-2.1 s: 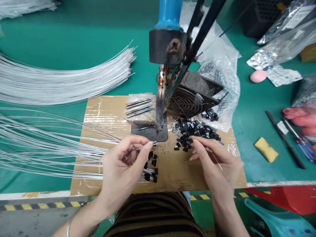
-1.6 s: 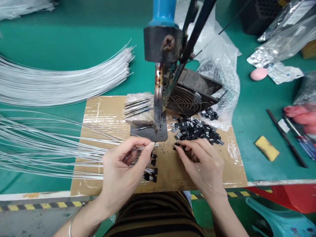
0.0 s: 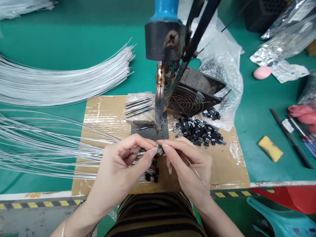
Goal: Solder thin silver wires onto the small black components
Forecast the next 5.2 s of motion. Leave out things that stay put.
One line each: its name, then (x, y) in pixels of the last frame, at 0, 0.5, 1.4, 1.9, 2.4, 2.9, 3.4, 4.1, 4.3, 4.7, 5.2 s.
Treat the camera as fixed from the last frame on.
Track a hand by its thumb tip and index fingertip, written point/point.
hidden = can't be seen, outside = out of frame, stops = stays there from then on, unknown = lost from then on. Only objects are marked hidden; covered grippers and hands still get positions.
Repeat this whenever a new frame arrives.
thin solder wire: (193, 168) (189, 166) (189, 161) (185, 156) (186, 156) (186, 158) (186, 159) (185, 159) stops
small bunch of silver wires: (83, 125) (83, 125) (83, 122) (83, 122) (82, 122) (80, 122) (79, 123) stops
small black connector: (160, 149) (161, 148) (160, 136) stops
left hand: (155, 151)/(158, 155) (157, 150)/(158, 153) (155, 140)/(154, 143) (150, 135)/(151, 138) (151, 135)/(152, 137) (152, 135)/(152, 138) (152, 135)/(152, 139) (152, 135)/(153, 138) (153, 135)/(153, 138) (152, 137)/(152, 140) (152, 137)/(152, 141)
right hand: (164, 146)/(158, 142) (169, 148)/(160, 141) (174, 147)/(178, 156) (169, 143)/(175, 154) (169, 143)/(174, 154) (170, 143)/(175, 155) (170, 143)/(175, 155) (169, 143)/(175, 156) (170, 143)/(175, 155) (169, 143)/(173, 155) (169, 144)/(173, 155)

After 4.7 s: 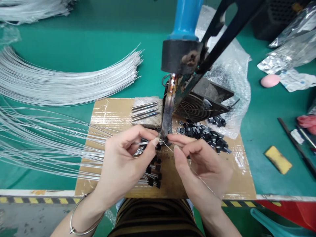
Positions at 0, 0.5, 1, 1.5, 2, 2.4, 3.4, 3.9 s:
thin solder wire: (191, 168) (191, 169) (190, 169) (190, 169) (190, 170) stops
right hand: (175, 149)/(179, 162) (175, 149)/(179, 161) (174, 151)/(177, 161) (173, 151)/(176, 160) (173, 151)/(176, 159) (172, 151)/(173, 158) stops

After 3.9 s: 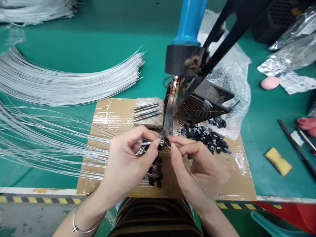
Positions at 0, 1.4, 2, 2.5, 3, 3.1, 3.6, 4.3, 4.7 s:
thin solder wire: (189, 170) (238, 164) (248, 179) (233, 183) (193, 182) (193, 181) (190, 183) (192, 173) (193, 173)
small bunch of silver wires: hidden hidden (34, 96) (30, 139) (68, 151) (68, 152) (74, 146) (86, 134) (87, 132)
left hand: (159, 141)/(159, 145) (114, 107)/(113, 106) (102, 84)/(101, 87) (108, 138)/(104, 145) (133, 164)/(128, 176) (133, 165)/(127, 177) (152, 168)/(156, 166) (158, 155)/(153, 163) (159, 158)/(156, 165)
right hand: (172, 150)/(174, 158) (259, 160)/(221, 154) (248, 155)/(221, 155) (217, 159)/(205, 166) (158, 172)/(165, 183) (158, 171)/(164, 182) (163, 166)/(164, 179) (169, 158)/(161, 156) (166, 160)/(162, 159)

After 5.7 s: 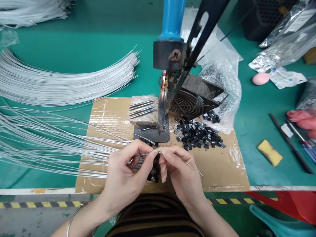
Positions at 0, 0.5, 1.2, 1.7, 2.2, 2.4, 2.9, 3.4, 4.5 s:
thin solder wire: (189, 165) (188, 165) (187, 165) (186, 165) (186, 160) (188, 162) (187, 156) (194, 169) (200, 159)
small black connector: hidden hidden hidden hidden hidden hidden hidden (176, 152) (173, 145)
left hand: (154, 155)/(153, 159) (154, 153)/(153, 159) (152, 152)/(152, 156) (152, 151)/(155, 156) (152, 153)/(154, 157) (153, 154)/(156, 155) (151, 148)/(152, 150) stops
right hand: (164, 151)/(161, 155) (164, 151)/(161, 155) (161, 152)/(158, 151) (162, 151)/(159, 152) (164, 152)/(161, 155) (165, 151)/(162, 153) (187, 143)/(169, 146) (178, 151)/(177, 149) (174, 144)/(173, 140)

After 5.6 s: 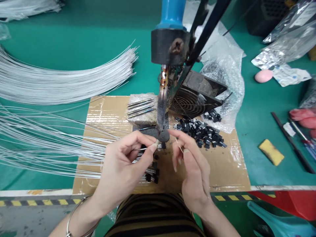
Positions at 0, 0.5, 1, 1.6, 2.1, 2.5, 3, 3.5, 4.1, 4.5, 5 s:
thin solder wire: (182, 151) (188, 164) (188, 161) (188, 161) (188, 162) (187, 162) (187, 163) stops
small black connector: (163, 145) (161, 139) (161, 136) stops
left hand: (155, 147)/(155, 151) (156, 140)/(154, 144) (155, 135)/(154, 139) (153, 135)/(154, 138) (154, 135)/(155, 139) stops
right hand: (186, 149)/(171, 133) (179, 147)/(180, 160) (172, 145)/(178, 155) (171, 144)/(176, 155) (171, 144)/(175, 155) (171, 145)/(176, 156) (171, 145)/(174, 156) stops

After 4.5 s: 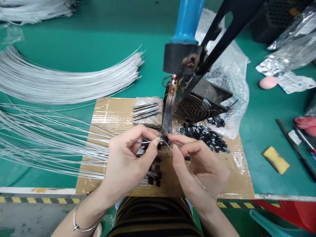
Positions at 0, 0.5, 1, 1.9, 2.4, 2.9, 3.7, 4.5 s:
thin solder wire: (190, 170) (189, 170) (188, 171) (187, 172) (187, 173) (187, 173) (188, 173) (221, 168)
left hand: (158, 140)/(160, 145) (159, 140)/(161, 144) (159, 141)/(160, 146) (159, 141)/(161, 146) (158, 142)/(161, 146) (158, 143)/(160, 147) (155, 143)/(158, 148) (115, 114)/(114, 107)
right hand: (174, 150)/(177, 161) (174, 151)/(177, 160) (172, 151)/(175, 159) (171, 152)/(174, 158) (171, 152)/(173, 158) (172, 151)/(173, 158) (173, 151)/(175, 158) (205, 144)/(207, 151)

